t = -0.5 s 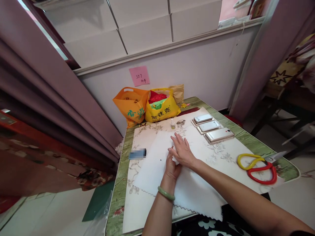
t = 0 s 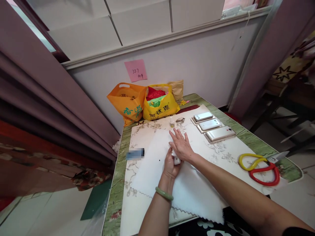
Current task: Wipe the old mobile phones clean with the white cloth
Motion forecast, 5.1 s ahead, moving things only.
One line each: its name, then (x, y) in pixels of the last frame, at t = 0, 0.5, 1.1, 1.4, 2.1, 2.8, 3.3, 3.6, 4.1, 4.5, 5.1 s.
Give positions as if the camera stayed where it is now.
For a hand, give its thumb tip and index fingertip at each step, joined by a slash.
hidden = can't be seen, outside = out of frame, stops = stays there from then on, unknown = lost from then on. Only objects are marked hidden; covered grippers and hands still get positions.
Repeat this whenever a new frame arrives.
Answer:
small white mobile phone: (176, 158) (180, 158) (184, 164) (184, 162) (184, 152) (177, 151) (179, 155) (179, 157) (179, 156) (175, 155) (177, 154)
left hand: (175, 147)/(177, 143) (179, 151)/(177, 144) (185, 157)/(186, 150) (184, 155)/(185, 150) (176, 148)/(183, 148) (174, 147)/(176, 146) unknown
right hand: (170, 142)/(170, 132) (175, 138)/(176, 131) (173, 146)/(171, 139) (173, 134)/(172, 137) (187, 141)/(191, 143) (194, 144)/(195, 145) (175, 150)/(177, 153) (176, 139)/(178, 142) (180, 148)/(180, 148) (174, 152)/(176, 155) (179, 147)/(181, 149)

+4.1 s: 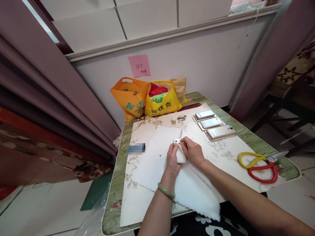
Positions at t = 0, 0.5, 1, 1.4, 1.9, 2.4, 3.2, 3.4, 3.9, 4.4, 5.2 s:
small white mobile phone: (180, 152) (175, 151) (177, 150) (182, 154) (187, 156) (187, 151) (187, 143) (181, 137) (178, 134) (183, 150) (176, 147)
white cloth with zigzag edge: (182, 178) (181, 176) (181, 177) (181, 177) (185, 175) (188, 172) (192, 171) (190, 172) (190, 170) (183, 172) (184, 171)
left hand: (177, 144)/(177, 143) (165, 142)/(176, 140) (165, 142)/(176, 139) (179, 144)/(182, 142) (186, 148)/(185, 149) (185, 142)/(185, 144) (186, 136)/(185, 138) (180, 132)/(180, 135) (175, 130)/(175, 133) (184, 145)/(183, 152) (171, 142)/(176, 139)
right hand: (181, 144)/(181, 144) (174, 148)/(176, 151) (179, 143)/(181, 145) (182, 132)/(183, 136) (182, 138)/(179, 145) (185, 135)/(185, 143) (189, 131)/(185, 138) (186, 135)/(182, 140) (187, 135)/(185, 141) (187, 135)/(187, 142) (188, 139)/(180, 136)

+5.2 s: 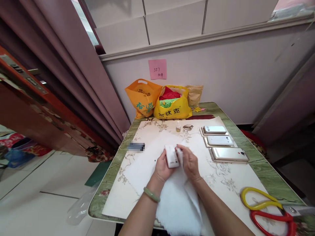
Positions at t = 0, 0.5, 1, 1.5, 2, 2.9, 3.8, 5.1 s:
small white mobile phone: (172, 156) (171, 157) (171, 158) (171, 158) (167, 163) (170, 158) (171, 157) (173, 158)
white cloth with zigzag edge: (171, 185) (169, 185) (169, 186) (176, 182) (169, 185) (174, 182) (174, 180) (177, 190)
left hand: (168, 150)/(174, 148) (162, 148)/(174, 145) (160, 149)/(175, 147) (159, 149)/(173, 148) (160, 150)/(171, 149) (158, 147)/(172, 144) (157, 148)/(173, 146) (161, 149)/(175, 148)
right hand: (185, 152)/(178, 147) (161, 158)/(163, 145) (176, 152)/(183, 140) (208, 146)/(209, 150) (171, 149)/(170, 146) (167, 140)/(172, 133) (177, 140)/(182, 134) (196, 157)/(199, 149)

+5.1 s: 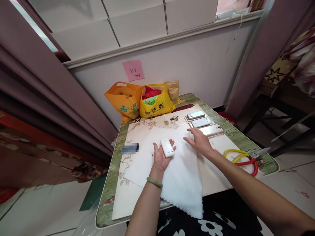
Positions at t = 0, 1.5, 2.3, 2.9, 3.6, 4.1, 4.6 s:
small white mobile phone: (167, 147) hidden hidden hidden hidden (164, 155) hidden
white cloth with zigzag edge: (176, 172) (172, 172) (170, 174) (171, 172) (169, 166) (168, 155) (168, 161)
right hand: (185, 140)/(186, 132) (164, 137)/(163, 131) (157, 146)/(156, 136) (155, 150)/(152, 140) (154, 141)/(153, 133) (156, 139)/(156, 131) (153, 143)/(152, 135)

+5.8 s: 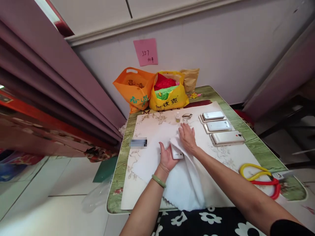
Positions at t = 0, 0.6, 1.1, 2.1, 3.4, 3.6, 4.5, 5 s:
left hand: (162, 141)/(177, 137) (163, 142)/(176, 138) (162, 141)/(174, 136) (162, 141)/(173, 135) (162, 142)/(177, 138) (163, 142)/(176, 140) (164, 142)/(176, 139) (173, 143)/(179, 139)
right hand: (180, 130)/(180, 125) (164, 151)/(164, 139) (161, 148)/(161, 135) (161, 150)/(161, 136) (182, 145)/(178, 137) (179, 160)/(172, 150) (180, 155)/(176, 143) (181, 143)/(178, 140)

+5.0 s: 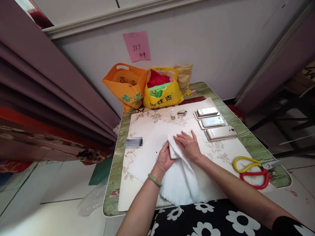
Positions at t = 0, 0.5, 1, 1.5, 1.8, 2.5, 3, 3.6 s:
small white mobile phone: (174, 151) (174, 152) (174, 153) (171, 148) (164, 145) (177, 145) (221, 128) (220, 129)
left hand: (169, 141)/(174, 137) (170, 143)/(171, 135) (169, 142)/(173, 139) (167, 143)/(170, 140) (158, 141)/(161, 139) (174, 143)/(169, 137) (173, 159)/(169, 154) (172, 161)/(170, 156)
right hand: (177, 141)/(173, 137) (174, 156)/(171, 153) (171, 141)/(171, 138) (186, 141)/(184, 138) (198, 148)/(196, 138) (183, 153)/(182, 150) (231, 124)/(227, 125) (231, 125)/(232, 125)

